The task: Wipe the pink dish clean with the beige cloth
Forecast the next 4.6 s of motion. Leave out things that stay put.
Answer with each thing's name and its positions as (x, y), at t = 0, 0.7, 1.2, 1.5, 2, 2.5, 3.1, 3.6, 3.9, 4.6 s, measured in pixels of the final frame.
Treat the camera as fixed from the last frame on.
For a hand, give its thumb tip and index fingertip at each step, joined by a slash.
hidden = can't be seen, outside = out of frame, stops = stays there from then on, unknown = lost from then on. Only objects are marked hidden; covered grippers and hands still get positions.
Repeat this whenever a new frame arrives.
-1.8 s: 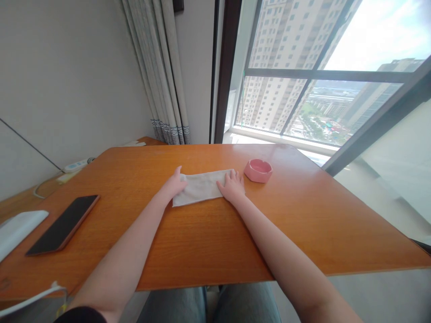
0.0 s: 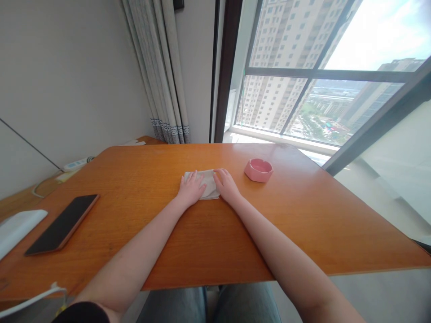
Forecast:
beige cloth: (205, 184) (212, 189) (284, 204) stops
pink dish: (259, 170) (259, 170) (259, 170) (259, 170) (259, 170) (259, 170) (259, 169) (226, 166) (196, 174) (138, 170)
right hand: (215, 175)/(213, 172) (216, 195)/(213, 185) (291, 208)/(280, 196) (276, 194)/(268, 186) (209, 182)/(206, 176) (206, 186)/(199, 183) (249, 169)/(255, 162) (222, 176)/(226, 178) (205, 187)/(206, 174) (218, 178)/(216, 167)

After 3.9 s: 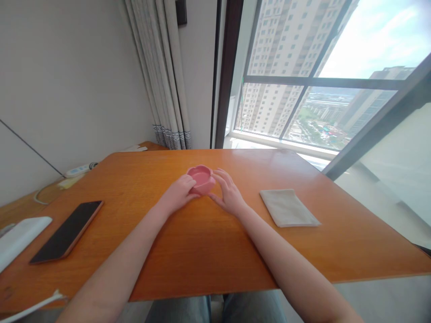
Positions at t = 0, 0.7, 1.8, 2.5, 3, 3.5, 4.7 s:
beige cloth: (288, 208) (288, 208) (154, 217) (122, 217) stops
pink dish: (201, 180) (142, 177) (140, 179) (140, 179) (140, 179) (140, 179) (214, 185)
left hand: (198, 192)/(194, 190) (152, 184)/(147, 182) (169, 213)/(163, 207) (191, 198)/(191, 191) (217, 193)/(220, 193) (162, 173)/(156, 165) (222, 197)/(220, 191)
right hand: (209, 193)/(210, 180) (221, 183)/(219, 173) (223, 189)/(222, 183) (221, 187)/(220, 182) (218, 188)/(211, 187) (216, 190)/(213, 184) (222, 184)/(218, 174)

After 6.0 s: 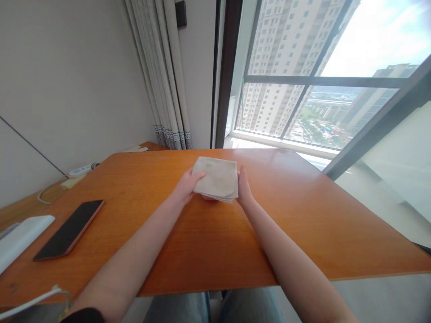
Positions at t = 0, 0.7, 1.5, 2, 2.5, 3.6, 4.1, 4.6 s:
beige cloth: (216, 179) (212, 188) (205, 189) (205, 188) (206, 188) (204, 188) (203, 195) (206, 189)
pink dish: (209, 196) (211, 184) (202, 177) (204, 174) (206, 174) (205, 174) (204, 178) (207, 170)
left hand: (207, 172)/(206, 169) (203, 182)/(205, 183) (198, 181)/(195, 168) (198, 178)/(198, 174) (205, 182)/(200, 176) (199, 174)/(196, 174) (202, 179)/(197, 174) (200, 176)/(191, 167)
right hand: (239, 165)/(219, 169) (208, 197)/(208, 194) (205, 190)/(205, 194) (206, 189)/(206, 193) (207, 188)/(206, 189) (206, 192)/(205, 195) (206, 195)/(205, 199) (204, 190)/(204, 193)

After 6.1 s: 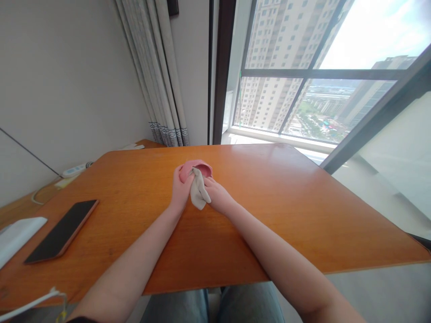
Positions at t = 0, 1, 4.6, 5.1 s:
beige cloth: (199, 188) (201, 194) (210, 176) (214, 173)
right hand: (200, 191)/(197, 193) (201, 190)/(198, 188) (213, 174)/(210, 171) (213, 177)/(211, 176)

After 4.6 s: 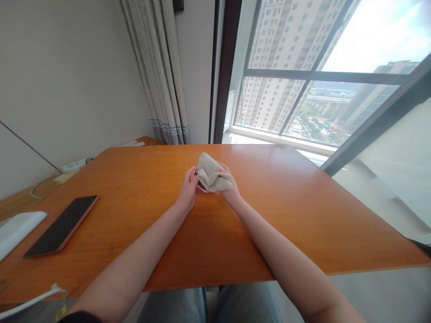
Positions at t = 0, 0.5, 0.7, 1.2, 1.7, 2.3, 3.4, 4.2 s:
right hand: (215, 173)/(212, 169) (214, 176)/(213, 175) (205, 184)/(204, 175) (216, 178)/(211, 174) (215, 176)/(213, 167) (217, 175)/(215, 166) (211, 180)/(209, 171) (209, 181)/(207, 173)

